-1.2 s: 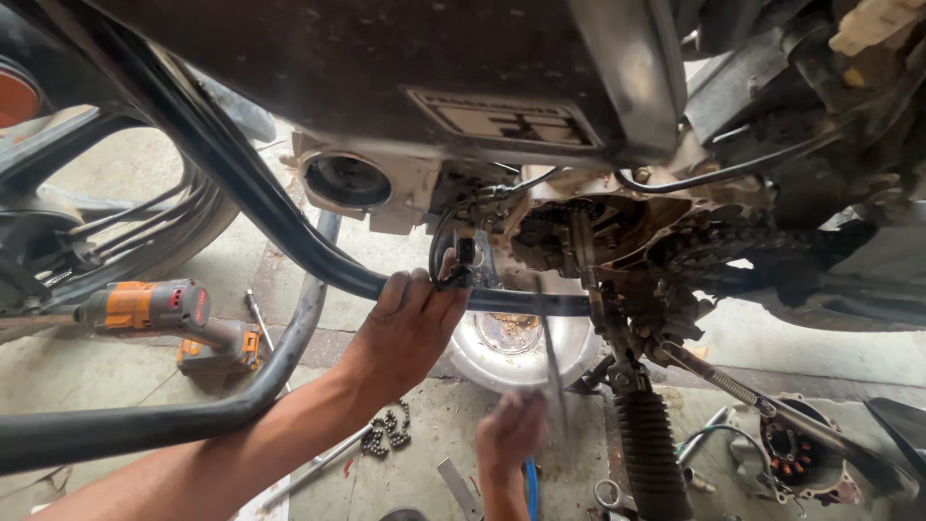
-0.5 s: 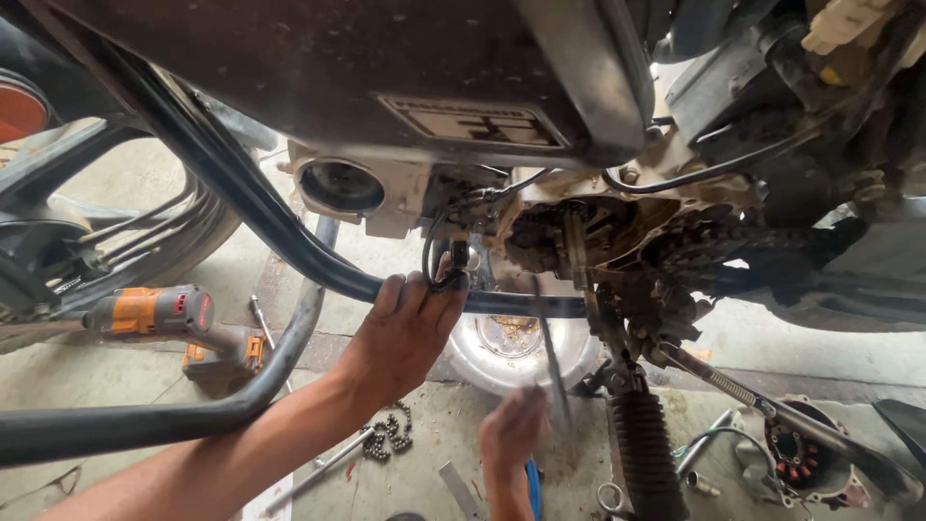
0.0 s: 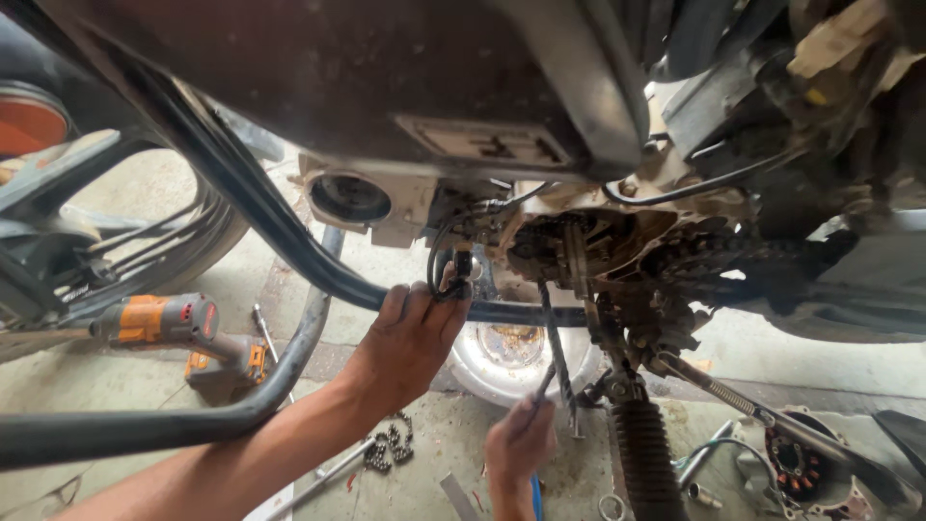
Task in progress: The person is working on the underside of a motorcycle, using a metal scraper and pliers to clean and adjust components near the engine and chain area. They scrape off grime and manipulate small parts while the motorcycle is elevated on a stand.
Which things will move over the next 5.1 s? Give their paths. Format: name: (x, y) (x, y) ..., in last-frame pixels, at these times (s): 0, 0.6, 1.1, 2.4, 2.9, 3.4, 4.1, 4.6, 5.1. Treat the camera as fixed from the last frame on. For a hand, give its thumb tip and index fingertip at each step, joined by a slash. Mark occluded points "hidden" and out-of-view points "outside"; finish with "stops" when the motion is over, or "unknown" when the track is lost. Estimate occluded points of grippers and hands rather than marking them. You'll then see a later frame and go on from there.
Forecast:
metal T-handle wrench: (557, 362) (569, 355) (586, 368) (563, 362) (551, 349) (538, 335) (559, 354) (559, 359) (595, 380)
right hand: (531, 406)/(527, 412) (539, 398)/(530, 405) (543, 402)/(534, 407) (529, 397)/(527, 396) (533, 388)/(516, 385) (533, 371)/(519, 379) (542, 389)/(531, 390) (542, 389)/(533, 390) (546, 378)/(540, 379)

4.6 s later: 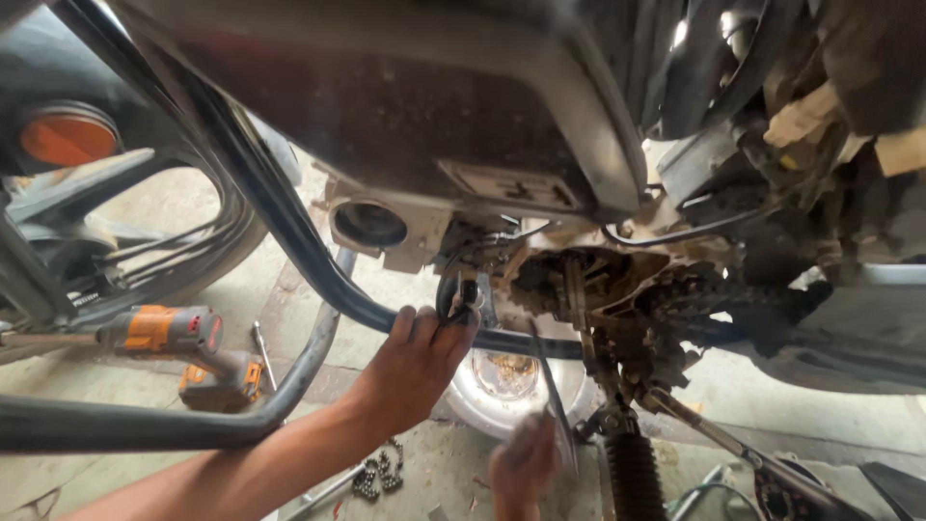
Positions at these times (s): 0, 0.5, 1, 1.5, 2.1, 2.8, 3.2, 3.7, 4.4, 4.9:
metal T-handle wrench: (553, 394) (587, 417) (570, 387) (563, 381) (570, 382) (572, 380) (576, 387) (558, 379) (559, 382) (544, 376)
right hand: (535, 423)/(525, 424) (539, 413)/(533, 413) (546, 414)/(534, 417) (536, 419)/(531, 420) (549, 413)/(531, 418) (545, 420)/(538, 422) (550, 411)/(534, 418) (538, 412)/(528, 414) (540, 415)/(529, 417) (530, 409)/(523, 407)

